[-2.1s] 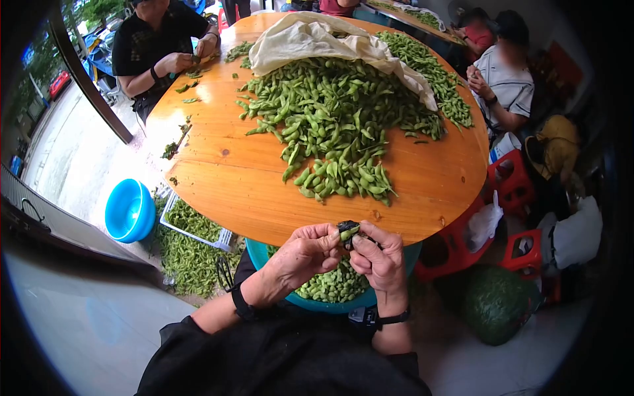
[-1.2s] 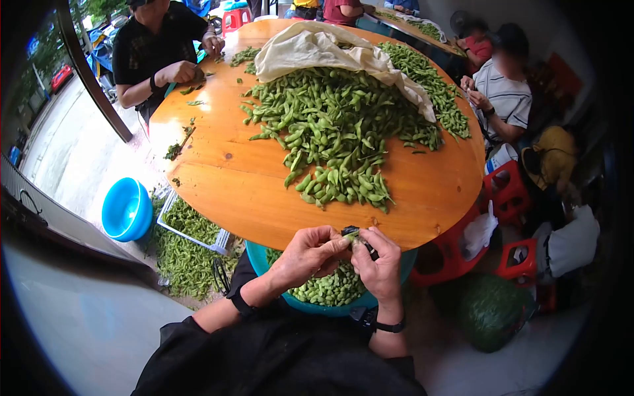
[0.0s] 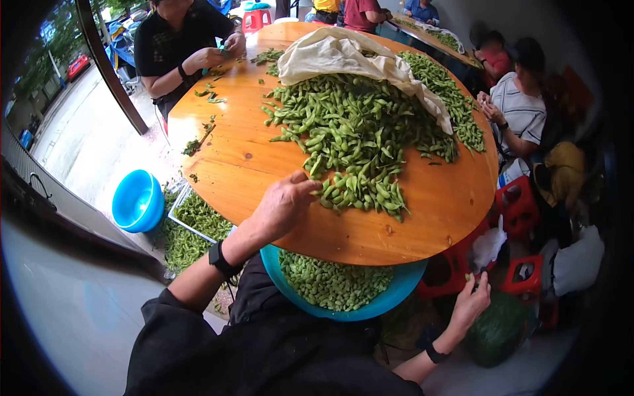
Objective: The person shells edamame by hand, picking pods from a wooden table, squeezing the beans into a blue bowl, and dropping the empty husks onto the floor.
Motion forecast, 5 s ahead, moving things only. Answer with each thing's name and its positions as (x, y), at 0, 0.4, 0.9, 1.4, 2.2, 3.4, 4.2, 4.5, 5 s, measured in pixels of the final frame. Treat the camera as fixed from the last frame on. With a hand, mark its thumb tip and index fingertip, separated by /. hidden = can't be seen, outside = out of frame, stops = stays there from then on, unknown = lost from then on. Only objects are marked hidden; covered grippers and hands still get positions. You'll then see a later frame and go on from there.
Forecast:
small black pod cutter: (477, 280) (440, 255) (361, 243) (369, 249) (362, 251) (359, 264) (392, 258) (467, 289) (454, 285)
green edamame pod: hidden (313, 174) (357, 247) (368, 256) (363, 258) (349, 255) (380, 261) hidden hidden
left hand: (312, 198)/(317, 191) (314, 189)/(314, 185) (350, 251)/(348, 251) (356, 257)/(357, 263) (354, 259)/(348, 254) (345, 256)/(358, 252) (339, 267)/(354, 260) (317, 223)/(332, 206) (307, 226)/(316, 212)
right hand: (473, 275)/(482, 270) (438, 261)/(441, 255) (365, 257)/(358, 246) (375, 260)/(367, 252) (369, 265)/(362, 254) (357, 268)/(358, 256) (395, 271)/(394, 263) (464, 286)/(473, 277) (454, 283)/(460, 273)

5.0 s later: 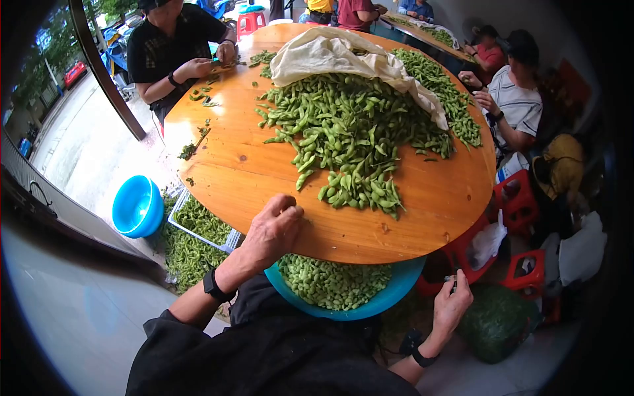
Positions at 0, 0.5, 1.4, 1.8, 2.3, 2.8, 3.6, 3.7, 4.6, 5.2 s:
small black pod cutter: (453, 281) (448, 281) (386, 249) (358, 251) (356, 254) (347, 272) (357, 255) (366, 252) (383, 253) (363, 248)
small edamame pod: (300, 212) (261, 201) (201, 184) stops
green edamame pod: hidden hidden (341, 227) (358, 243) (356, 257) (342, 269) (348, 257) (362, 257) hidden hidden
green edamame pod: hidden hidden (345, 229) (345, 229) (345, 229) (345, 229) (345, 229) (345, 229) (343, 235) (359, 253)
left hand: (302, 226)/(310, 212) (240, 186)/(239, 177) (337, 226)/(339, 218) (352, 248)/(350, 238) (345, 252)/(354, 247) (339, 275)/(344, 261) (344, 265)/(359, 248) (344, 271)/(359, 254) (336, 242)/(344, 232) (358, 256)/(353, 251)
right hand: (453, 279)/(459, 269) (448, 279)/(453, 270) (387, 261)/(386, 249) (361, 256)/(351, 244) (362, 265)/(355, 254) (349, 278)/(348, 268) (358, 265)/(359, 255) (369, 265)/(368, 258) (386, 265)/(386, 253) (366, 260)/(362, 247)

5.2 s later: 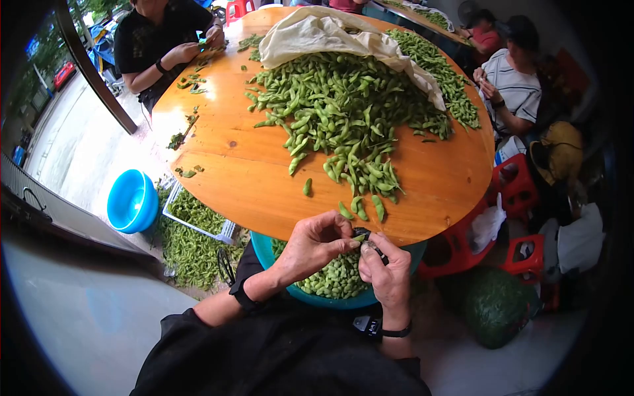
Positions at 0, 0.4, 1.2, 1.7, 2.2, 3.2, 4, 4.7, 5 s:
small black pod cutter: (362, 235) (363, 238) (385, 247) (471, 255) (366, 234) (362, 256) (355, 245) (476, 271) (467, 268)
green edamame pod: (345, 211) (345, 211) (345, 211) (344, 206) (360, 240) hidden (348, 260) hidden hidden
left hand: (356, 243)/(350, 238) (356, 247)/(348, 237) (316, 265)/(332, 258) (340, 219)/(352, 204) (356, 244)/(352, 242) (323, 278)/(321, 276) (343, 260)/(343, 268) (338, 271)/(332, 220) (248, 196)/(234, 174)
right hand: (365, 247)/(360, 234) (366, 253)/(360, 241) (384, 262)/(388, 249) (464, 247)/(474, 243) (366, 251)/(362, 239) (366, 269)/(365, 259) (354, 258)/(353, 246) (476, 264)/(482, 260) (467, 262)/(472, 255)

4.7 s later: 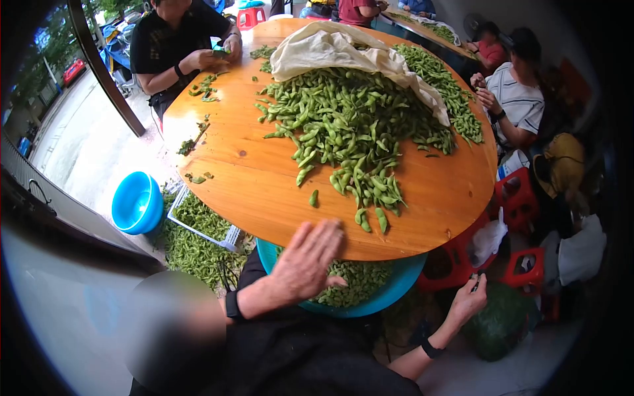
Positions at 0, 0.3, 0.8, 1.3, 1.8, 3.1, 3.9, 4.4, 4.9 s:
small black pod cutter: (475, 283) (467, 280) (441, 263) (364, 255) (363, 262) (376, 270) (463, 268) (450, 281) (442, 280)
green edamame pod: (314, 198) (314, 198) (311, 190) (358, 259) (360, 268) (369, 277) (461, 257) hidden hidden
left hand: (340, 280)/(336, 230) (256, 204)/(243, 182) (309, 195)/(311, 186) (355, 259)/(354, 258) (354, 270)/(352, 272) (371, 281)/(376, 273) (312, 280)/(325, 267) (292, 254)/(301, 246) (296, 254)/(304, 249)
right hand: (475, 276)/(481, 272) (466, 274)/(471, 268) (436, 265)/(438, 258) (364, 269)/(364, 259) (368, 274)/(365, 265) (378, 282)/(379, 273) (461, 266)/(469, 257) (448, 277)/(454, 271) (440, 277)/(445, 270)

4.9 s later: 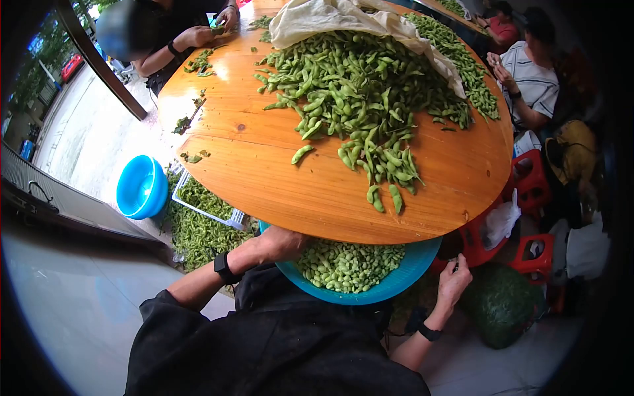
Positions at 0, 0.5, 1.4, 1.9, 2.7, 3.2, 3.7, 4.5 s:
small black pod cutter: (456, 264) (455, 267) (449, 268) (446, 266) (445, 266) (451, 264) (365, 258) (358, 258)
pale shelled bean: hidden hidden hidden hidden (326, 259) (330, 264) (346, 266) (350, 265)
left hand: (302, 235)/(311, 229) (233, 230)/(233, 229) (297, 238)/(308, 230) (306, 231)/(315, 221) (320, 262)/(332, 257) (324, 264)/(335, 262) (339, 270)/(345, 268) (345, 272)/(349, 266)
right hand: (454, 261)/(459, 254) (453, 261)/(458, 255) (449, 264)/(453, 257) (445, 263)/(450, 255) (444, 263)/(448, 254) (450, 260)/(456, 252) (362, 272)/(372, 259) (358, 273)/(363, 259)

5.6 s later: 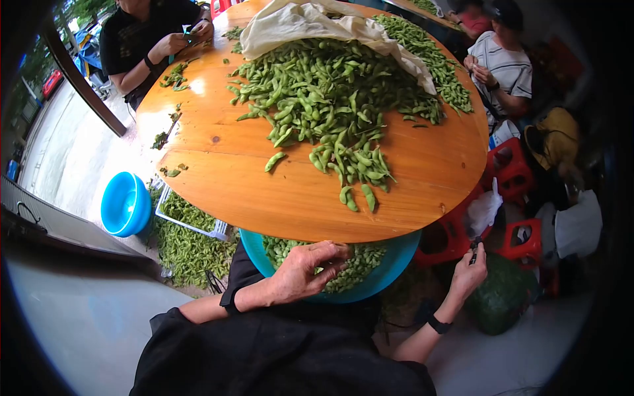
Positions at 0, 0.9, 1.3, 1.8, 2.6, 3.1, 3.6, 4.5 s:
small black pod cutter: (474, 249) (473, 255) (424, 225) (345, 206) (353, 227) (355, 231) (351, 233) (455, 258)
green edamame pod: (351, 201) (349, 188) (348, 197) (346, 210) (351, 240) (348, 237) (343, 240) hidden
left hand: (339, 267)/(344, 259) (344, 210)/(353, 195) (318, 187)/(322, 175) (330, 208)/(331, 208) (335, 239)/(343, 240) (345, 241)/(346, 244) (345, 244)/(352, 245) (360, 208)/(374, 199)
right hand: (472, 249)/(480, 243) (473, 249)/(477, 245) (423, 239)/(424, 229) (352, 224)/(343, 207) (367, 243)/(359, 230) (360, 246)/(359, 237) (354, 249)/(357, 236) (453, 257)/(458, 244)

